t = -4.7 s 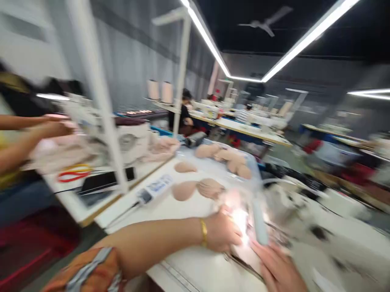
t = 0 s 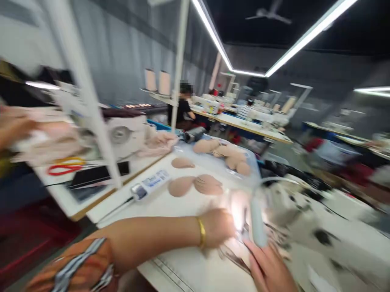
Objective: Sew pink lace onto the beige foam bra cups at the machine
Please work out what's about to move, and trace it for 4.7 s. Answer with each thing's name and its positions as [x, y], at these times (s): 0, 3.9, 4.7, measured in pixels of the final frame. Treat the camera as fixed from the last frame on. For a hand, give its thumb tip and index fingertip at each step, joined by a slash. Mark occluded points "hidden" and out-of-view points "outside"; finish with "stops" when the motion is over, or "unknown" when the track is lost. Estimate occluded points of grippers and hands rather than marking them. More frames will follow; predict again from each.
pink lace-covered bra cup: [239, 223] [203, 282] [210, 291]
metal thread snips: outside outside [238, 278]
left hand: [225, 240]/[223, 241] [217, 268]/[215, 260] outside/[239, 284]

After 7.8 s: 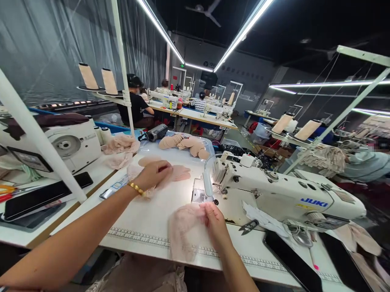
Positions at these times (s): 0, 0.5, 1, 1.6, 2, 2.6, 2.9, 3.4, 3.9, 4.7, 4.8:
pink lace piece: [186, 230] [181, 238] [187, 277] [180, 201] [186, 207] [189, 206] [190, 205] [198, 202] [200, 203] [176, 206] [172, 209]
beige foam bra cup: [163, 177] [178, 219] [155, 275] [178, 196] [186, 196] [190, 195] [191, 194] [198, 195] [200, 197] [173, 204] [167, 207]
left hand: [172, 171]/[171, 176] [194, 218]/[197, 206] [181, 261]/[186, 236] [182, 216]/[182, 214] [192, 207]/[189, 212] [197, 209]/[195, 211] [199, 209]/[196, 211] [202, 201]/[200, 203] [202, 198]/[199, 200] [163, 215]/[169, 201] [166, 235]/[170, 228]
right hand: [207, 204]/[200, 208] [195, 216]/[196, 220] [192, 237]/[189, 243] [199, 213]/[190, 212] [212, 210]/[200, 207] [214, 211]/[203, 210] [213, 209]/[204, 207] [213, 205]/[208, 206] [214, 205]/[214, 212] [190, 210]/[197, 197] [190, 213]/[199, 199]

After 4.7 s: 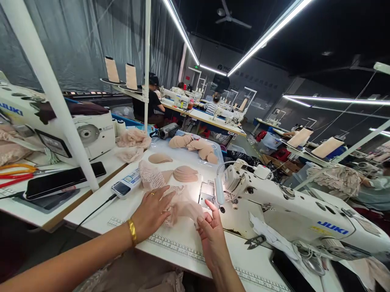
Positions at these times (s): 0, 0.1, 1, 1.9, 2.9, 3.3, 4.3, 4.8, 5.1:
pink lace piece: [185, 208] [181, 210] [198, 238] [201, 243] [202, 234] [207, 227] [212, 231] [212, 229] [212, 226]
beige foam bra cup: [185, 206] [181, 208] [201, 241] [202, 245] [202, 235] [208, 228] [213, 215] stops
left hand: [171, 215]/[177, 201] [174, 237]/[177, 229] [199, 226]/[201, 222] [202, 224]/[208, 224] [206, 210]/[206, 215] [211, 207]/[212, 207] [196, 224]/[196, 222] [197, 221]/[197, 219] [198, 218]/[198, 217]
right hand: [200, 214]/[206, 200] [200, 217]/[207, 203] [212, 238]/[225, 220] [216, 236]/[221, 216] [216, 231]/[219, 213] [208, 249]/[218, 216] [223, 213]/[213, 210] stops

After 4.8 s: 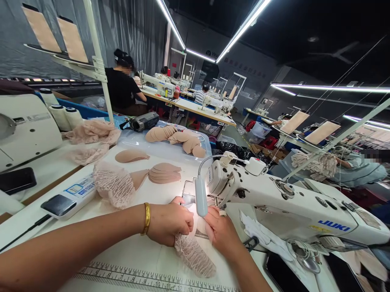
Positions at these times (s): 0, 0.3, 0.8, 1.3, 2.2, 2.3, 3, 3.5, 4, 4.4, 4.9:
pink lace piece: [194, 247] [194, 242] [194, 232] [192, 228] [197, 219] [197, 219] [192, 221] [194, 221] [194, 218] [197, 219] [195, 215]
beige foam bra cup: [195, 225] [195, 223] [194, 216] [194, 212] [194, 206] [194, 206] [193, 212] [194, 220] [194, 218] [197, 219] [195, 215]
left hand: [174, 240]/[172, 238] [176, 234]/[175, 235] [177, 223]/[177, 225] [182, 212]/[182, 220] [190, 208]/[188, 218] [190, 208]/[188, 218] [187, 226]/[189, 218] [178, 245]/[185, 224] [180, 216]/[184, 221] [180, 217]/[183, 224] [183, 212]/[187, 215]
right hand: [209, 222]/[198, 217] [210, 222]/[197, 217] [206, 228]/[193, 225] [207, 230]/[197, 233] [213, 214]/[205, 210] [214, 212]/[206, 210] [202, 230]/[197, 214] [219, 220]/[205, 210] [208, 217]/[201, 207] [217, 209]/[213, 212] [210, 217]/[199, 206]

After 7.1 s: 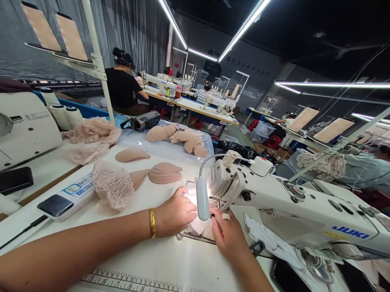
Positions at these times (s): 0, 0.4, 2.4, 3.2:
pink lace-covered bra cup: [114, 186] [114, 186] outside [154, 266]
pink lace piece: [196, 215] [192, 205] [187, 201] [187, 201]
beige foam bra cup: [196, 215] [192, 205] [187, 201] [187, 201]
left hand: [189, 217]/[189, 221] [192, 235]/[189, 237] [129, 254]/[137, 235] [157, 206]/[157, 198]
right hand: [216, 219]/[206, 212] [213, 231]/[201, 233] unknown

